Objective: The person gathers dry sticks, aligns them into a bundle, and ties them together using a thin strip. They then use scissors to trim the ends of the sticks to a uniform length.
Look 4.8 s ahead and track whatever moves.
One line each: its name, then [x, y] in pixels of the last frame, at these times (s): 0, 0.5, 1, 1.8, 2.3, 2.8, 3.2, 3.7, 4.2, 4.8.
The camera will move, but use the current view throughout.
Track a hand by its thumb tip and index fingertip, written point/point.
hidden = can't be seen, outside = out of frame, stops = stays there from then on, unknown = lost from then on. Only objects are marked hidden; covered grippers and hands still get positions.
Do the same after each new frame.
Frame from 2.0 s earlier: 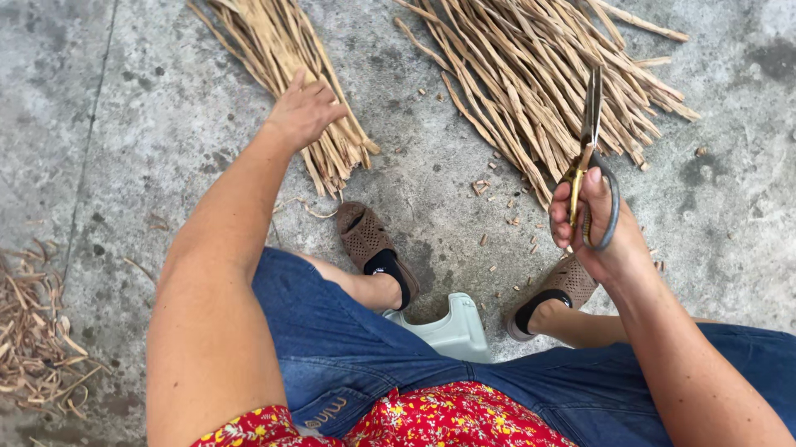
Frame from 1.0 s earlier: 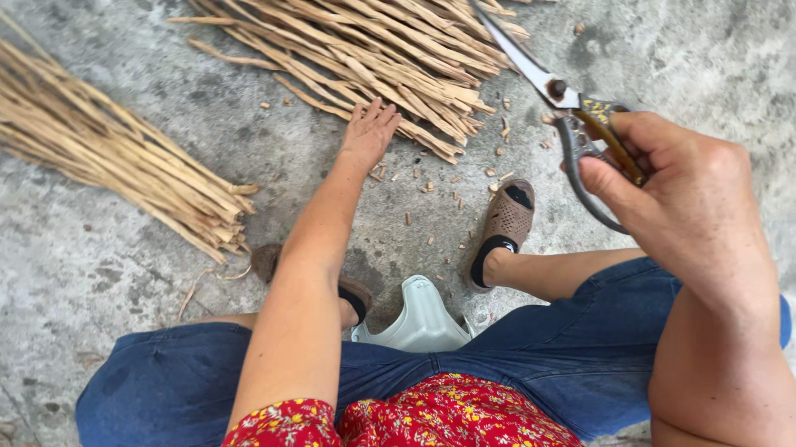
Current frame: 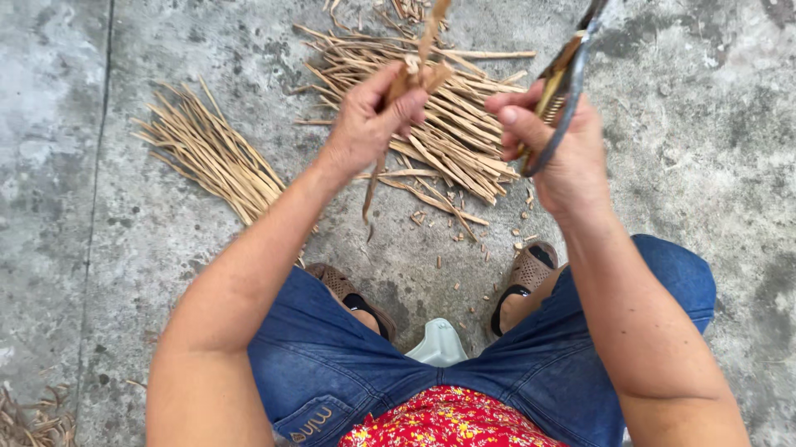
metal scissors with gray and brass handles: [575, 56] [600, 33] [509, 61] [517, 64] [504, 76] [436, 136] [465, 90] [470, 104] [442, 135] [447, 136]
small bunch of dry tan stalks: [398, 99] [404, 156] [410, 176] [413, 176] [345, 140] [371, 142] [324, 126] [307, 148] [325, 160] [327, 163]
left hand: [422, 97]/[429, 88] [423, 154]/[431, 158] [431, 148]/[450, 142] [449, 170]/[458, 154] [367, 116]/[382, 113] [411, 125]/[410, 122] [337, 96]/[360, 94] [331, 116]/[348, 114] [356, 139]/[365, 151] [359, 145]/[373, 154]
right hand: [507, 111]/[527, 97] [511, 91]/[527, 63] [473, 112]/[476, 91] [472, 102]/[481, 94] [497, 106]/[481, 103] [426, 155]/[422, 144] [458, 136]/[482, 131] [472, 146]/[508, 98] [431, 193]/[447, 119] [432, 171]/[437, 133]

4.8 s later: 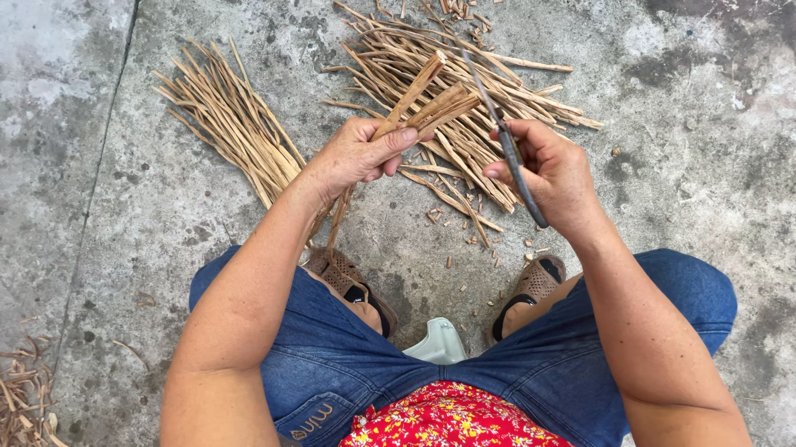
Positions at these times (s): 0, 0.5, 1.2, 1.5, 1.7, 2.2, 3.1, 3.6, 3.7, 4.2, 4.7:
metal scissors with gray and brass handles: [505, 137] [505, 118] [535, 97] [612, 65] [645, 75] [515, 106] [586, 91] [603, 88] [581, 97] [549, 103] [531, 116]
small bunch of dry tan stalks: [377, 147] [271, 94] [350, 145] [453, 158] [529, 112] [452, 137] [383, 132] [375, 133] [367, 131] [369, 139] [352, 127]
left hand: [414, 132]/[423, 144] [177, 14]/[206, 39] [312, 122]/[337, 151] [416, 168]/[412, 149] [206, 47]/[151, 37] [470, 172]/[452, 91] [386, 143]/[410, 135] [374, 143]/[398, 134] [369, 140]/[393, 129] [378, 145]/[400, 132] [371, 136]/[378, 103]
right hand: [484, 170]/[494, 132] [495, 139]/[488, 124] [514, 91]/[497, 93] [568, 65]/[581, 60] [589, 64]/[606, 58] [457, 126]/[475, 90] [555, 116]/[560, 82] [576, 100]/[563, 93] [552, 112]/[547, 100] [524, 120]/[522, 113] [505, 144]/[511, 124]

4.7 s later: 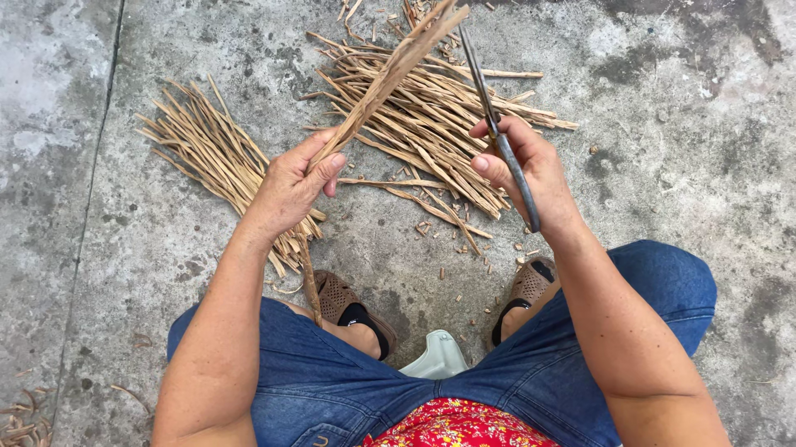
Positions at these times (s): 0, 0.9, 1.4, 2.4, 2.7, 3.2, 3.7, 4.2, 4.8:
metal scissors with gray and brass handles: [495, 129] [503, 119] [425, 161] [484, 121] [500, 129] [556, 141] [603, 145] [644, 146] [695, 124]
small bunch of dry tan stalks: [326, 154] [330, 163] [354, 179] hidden hidden hidden hidden hidden hidden
small bunch of dry tan stalks: hidden hidden hidden hidden hidden hidden [426, 212] [437, 207] [432, 164]
left hand: [345, 161]/[350, 129] [356, 168]/[356, 125] [324, 99]/[355, 101] [290, 133]/[270, 124] [263, 203]/[242, 210] [309, 181]/[293, 171] [418, 203]/[425, 183] [455, 216]/[457, 204] [457, 164]/[464, 145]
right hand: [473, 158]/[478, 137] [478, 144]/[481, 132] [398, 216]/[411, 165] [468, 136]/[474, 132] [488, 145]/[490, 142] [541, 156]/[539, 153] [588, 164]/[585, 160] [628, 163]/[618, 153] [643, 123]/[657, 112]

